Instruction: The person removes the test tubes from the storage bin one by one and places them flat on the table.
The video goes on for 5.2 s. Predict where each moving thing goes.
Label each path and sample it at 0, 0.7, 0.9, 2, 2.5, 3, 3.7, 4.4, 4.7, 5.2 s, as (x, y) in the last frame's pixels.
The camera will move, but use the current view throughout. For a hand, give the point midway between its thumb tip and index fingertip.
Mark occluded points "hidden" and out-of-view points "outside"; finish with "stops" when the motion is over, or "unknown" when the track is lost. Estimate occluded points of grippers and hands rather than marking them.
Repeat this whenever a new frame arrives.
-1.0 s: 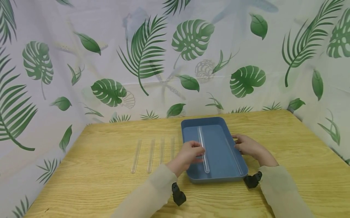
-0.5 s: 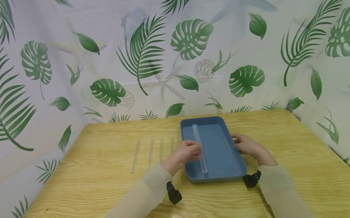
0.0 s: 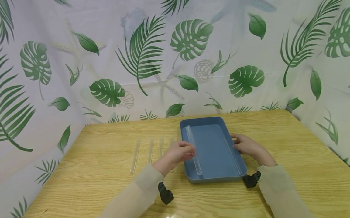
clear glass test tube: (194, 150) (172, 150) (163, 151) (129, 155) (124, 158) stops
left hand: (199, 146) (178, 145) (170, 145) (141, 149) (135, 152) (134, 154) (135, 153) (133, 155) (132, 154) (138, 144)

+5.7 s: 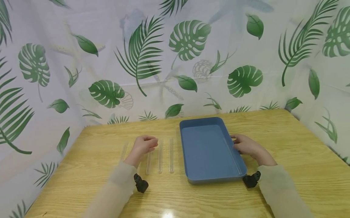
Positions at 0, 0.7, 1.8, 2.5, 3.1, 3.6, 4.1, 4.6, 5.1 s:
clear glass test tube: (234, 156) (234, 156) (234, 156) (234, 156) (234, 156) (234, 156) (234, 155) (231, 153) (225, 151)
left hand: (164, 137) (192, 138) (222, 144) (231, 148) (232, 147) (234, 150) (236, 153) (232, 148) (228, 146)

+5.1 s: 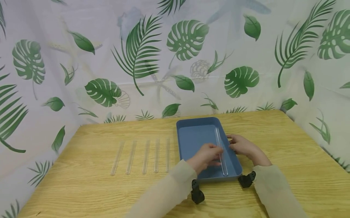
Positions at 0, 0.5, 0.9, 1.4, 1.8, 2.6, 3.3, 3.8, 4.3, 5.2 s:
clear glass test tube: (221, 151) (201, 149) (173, 146) (137, 150) (113, 150) (104, 157) stops
left hand: (224, 146) (206, 144) (179, 142) (147, 143) (126, 144) (118, 153) (119, 155) (119, 155) (117, 155) (116, 154)

